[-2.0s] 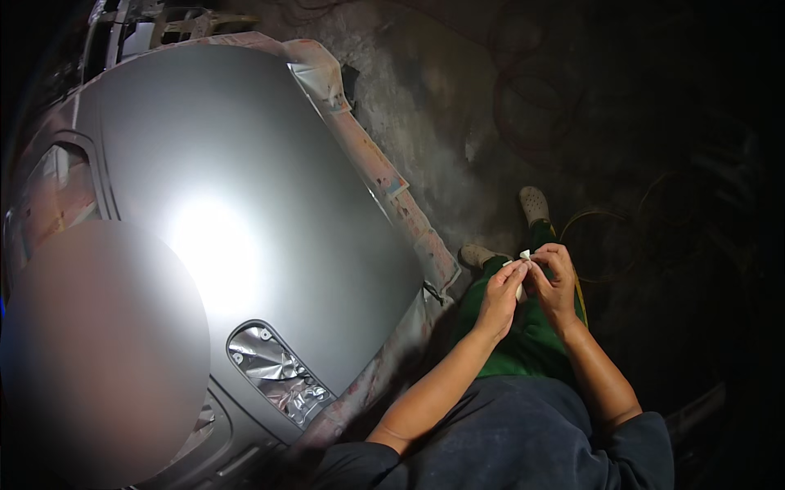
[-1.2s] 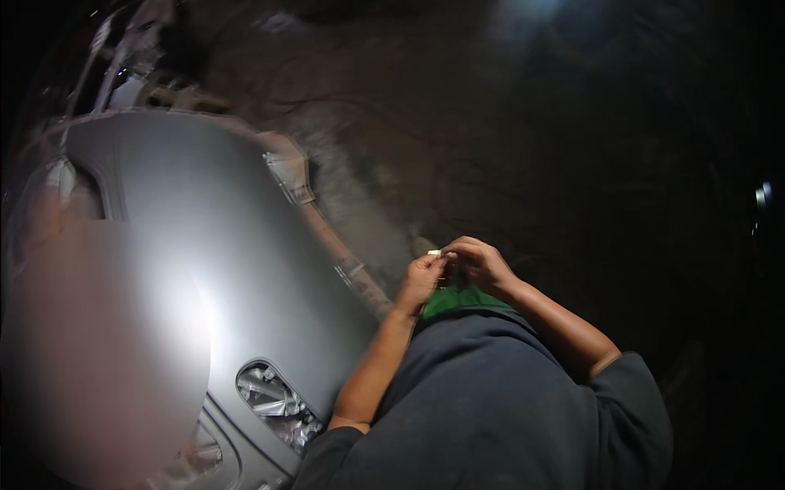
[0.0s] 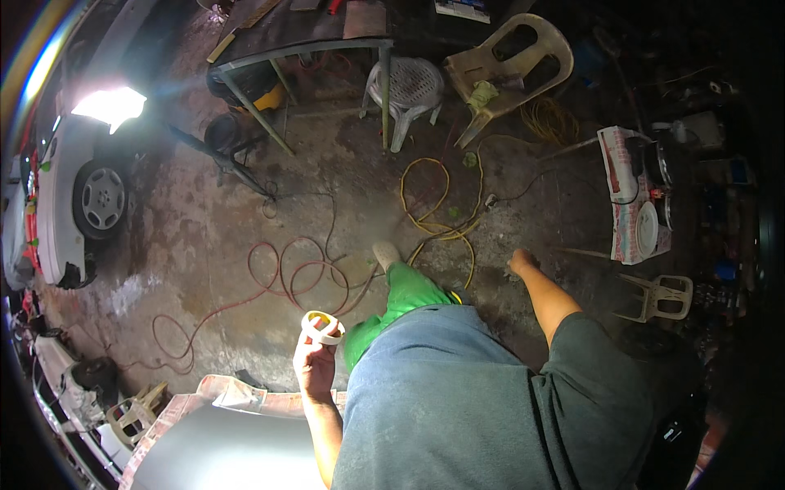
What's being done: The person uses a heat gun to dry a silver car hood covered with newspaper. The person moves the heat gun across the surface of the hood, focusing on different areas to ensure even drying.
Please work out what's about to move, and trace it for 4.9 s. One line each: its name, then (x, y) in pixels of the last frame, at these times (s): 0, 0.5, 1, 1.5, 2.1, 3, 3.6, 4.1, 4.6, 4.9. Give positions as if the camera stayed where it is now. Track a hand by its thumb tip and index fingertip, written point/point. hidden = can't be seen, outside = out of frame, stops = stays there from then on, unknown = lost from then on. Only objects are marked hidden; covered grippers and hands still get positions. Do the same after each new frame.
white masking tape roll: (321, 327) (390, 342) (499, 415) (575, 336) (593, 306) (564, 284) (512, 416) (449, 408) (430, 387) (418, 396)
black corded heat gun: (638, 157) (638, 157) (638, 157) (638, 157) (641, 145) (710, 182) hidden (563, 363) (250, 423) (195, 481)
left hand: (316, 347)/(317, 319) (388, 350)/(388, 333) (516, 384)/(520, 360) (572, 268)/(565, 267) (600, 252)/(592, 249) (583, 244)/(576, 240) (484, 396)/(480, 390) (408, 410)/(403, 408) (397, 395)/(393, 391) (378, 402)/(381, 396)
right hand: (514, 262)/(516, 260) (426, 330)/(399, 286) (498, 418)/(464, 394) (609, 167)/(614, 164) (631, 160)/(634, 155) unknown

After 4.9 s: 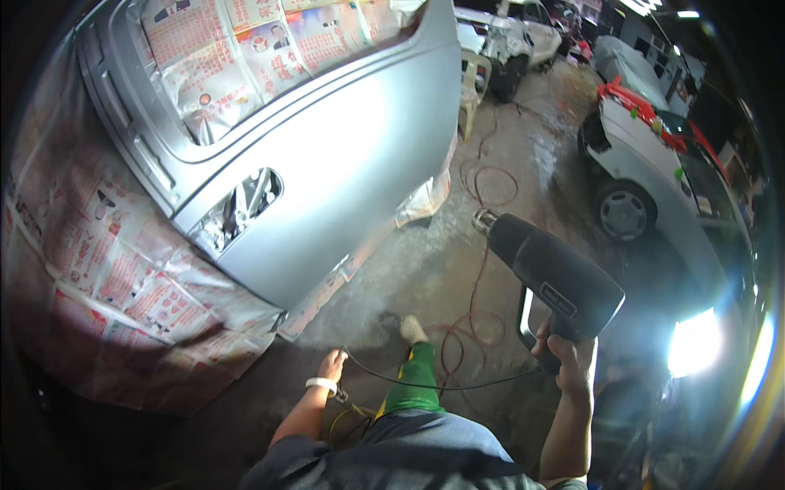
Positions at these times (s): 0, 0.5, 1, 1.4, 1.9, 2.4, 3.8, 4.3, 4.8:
white masking tape roll: (321, 385) (346, 343) hidden hidden hidden hidden hidden hidden hidden
black corded heat gun: (554, 277) (489, 80) (495, 30) outside outside outside outside outside hidden
left hand: (346, 353)/(346, 355) (362, 310)/(366, 324) (395, 259)/(392, 269) (429, 208)/(423, 222) (441, 111)/(437, 126) (451, 71)/(449, 81) (443, 89)/(438, 97) (420, 138)/(415, 145) (397, 176)/(391, 180)
right hand: (553, 337)/(549, 317) (503, 109)/(499, 110) (502, 41)/(500, 43) (496, 4)/(493, 6) outside outside outside outside unknown

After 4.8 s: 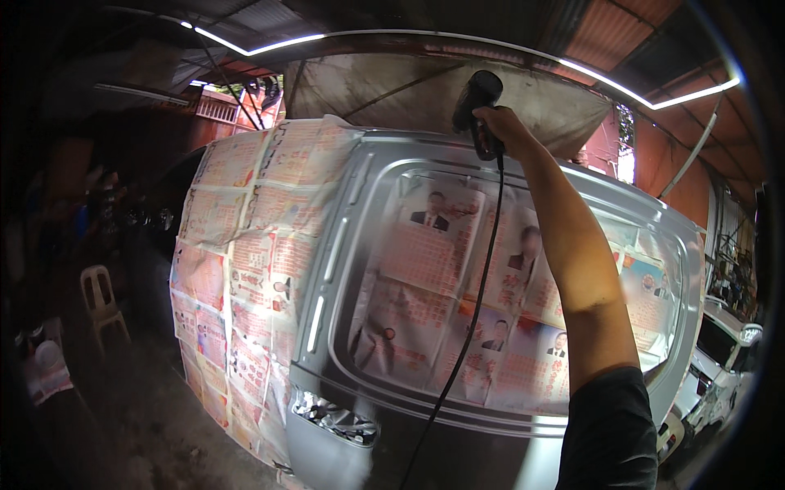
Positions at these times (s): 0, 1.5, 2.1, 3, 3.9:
black corded heat gun: (478, 100) (421, 98) (565, 121) (718, 219) (737, 290)
right hand: (475, 110)/(478, 123) (416, 105)/(421, 118) (563, 126)/(565, 138) (715, 222)/(713, 230) (740, 295)/(737, 299)

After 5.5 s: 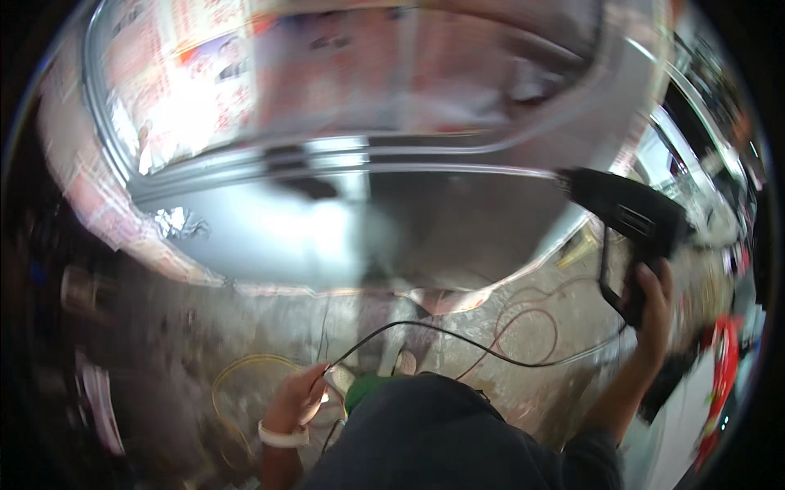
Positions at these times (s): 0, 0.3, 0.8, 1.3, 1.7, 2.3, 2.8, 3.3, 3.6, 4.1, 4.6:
white masking tape roll: (283, 435) (302, 442) (308, 440) (290, 434) (301, 435) (302, 435) (259, 434) (220, 436) (193, 441) (175, 447) (173, 451)
black corded heat gun: (628, 214) (671, 190) (578, 181) (681, 162) (654, 219) (644, 194) (635, 241) (516, 243) (365, 255) (195, 262) (131, 269)
left hand: (319, 379)/(326, 376) (337, 387)/(340, 376) (336, 386)/(339, 379) (326, 383)/(332, 375) (339, 382)/(338, 376) (327, 381)/(331, 374) (285, 380)/(293, 375) (239, 386)/(247, 381) (207, 396)/(214, 389) (178, 404)/(185, 396) (174, 408)/(177, 401)
right hand: (640, 261)/(638, 261) (666, 232)/(666, 229) (608, 241)/(607, 229) (666, 204)/(667, 198) (653, 248)/(652, 250) (648, 234)/(642, 231) (623, 279)/(627, 274) (502, 301)/(512, 293) (360, 315)/(374, 307) (201, 305)/(208, 288) (145, 296)/(143, 270)

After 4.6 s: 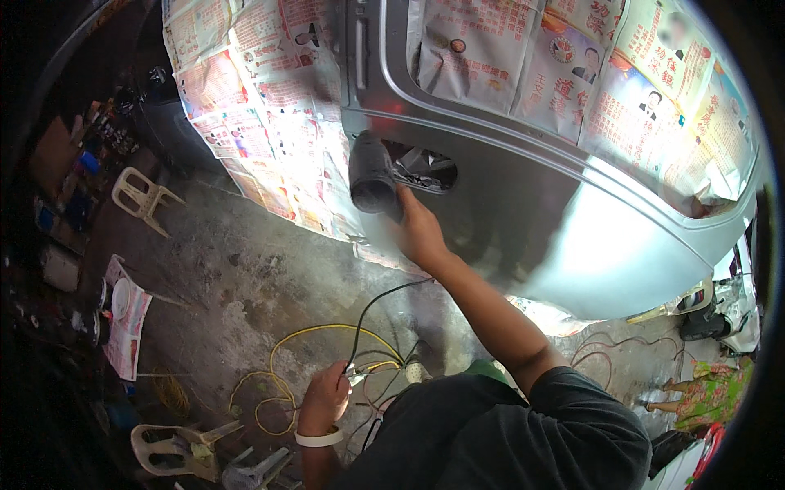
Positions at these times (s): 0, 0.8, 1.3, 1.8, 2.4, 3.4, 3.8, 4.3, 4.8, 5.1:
white masking tape roll: (319, 437) (380, 435) (432, 445) (482, 442) (487, 440) (395, 446) (396, 449) (435, 441) (479, 448) (486, 450)
black corded heat gun: (373, 175) (524, 238) (628, 279) (693, 308) (692, 326) (535, 252) (504, 253) (617, 294) (675, 331) (684, 339)
left hand: (344, 379)/(347, 368) (426, 385)/(426, 374) (471, 390)/(467, 385) (514, 390)/(509, 389) (519, 389)/(515, 387) (433, 393)/(436, 381) (434, 396)/(434, 387) (477, 391)/(473, 386) (514, 399)/(509, 396) (517, 400)/(513, 395)
right hand: (385, 220)/(397, 186) (520, 286)/(537, 255) (618, 319)/(628, 297) (679, 328)/(680, 327) (677, 343)/(678, 341) (530, 294)/(540, 270) (507, 295)/(520, 267) (607, 327)/(615, 312) (660, 347)/(661, 346) (669, 348)/(669, 350)

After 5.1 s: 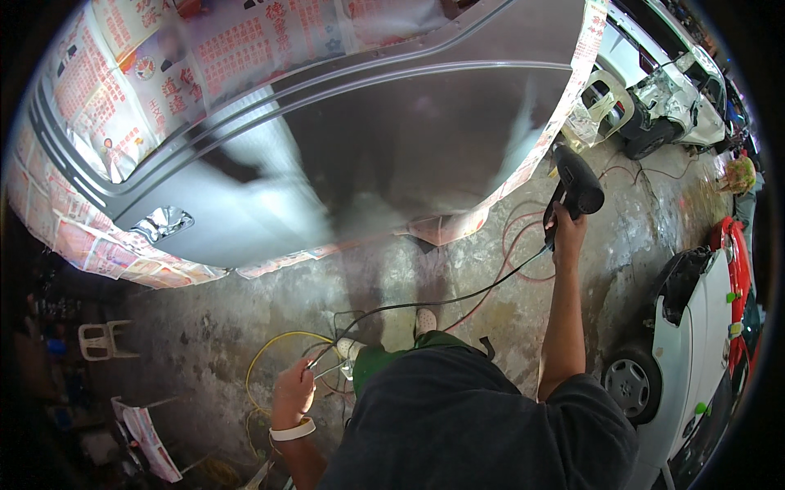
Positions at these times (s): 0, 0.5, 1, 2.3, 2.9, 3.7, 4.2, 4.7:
white masking tape roll: (292, 430) (261, 438) (236, 446) (236, 434) (255, 421) (279, 414) (287, 416) (302, 436)
black corded heat gun: (577, 181) (462, 200) (305, 234) (186, 282) (274, 263) (499, 210) (505, 217) (367, 257)
left hand: (307, 373)/(312, 366) (267, 385)/(272, 378) (235, 400)/(241, 394) (231, 400)/(236, 398) (255, 388)/(259, 390) (289, 375)/(291, 380) (297, 379)/(301, 378) (297, 402)/(301, 399)
right hand: (556, 205)/(558, 207) (452, 241)/(457, 238) (311, 276)/(320, 265) (203, 301)/(199, 282) (292, 295)/(291, 270) (486, 241)/(488, 239) (491, 244)/(493, 241) (377, 293)/(382, 269)

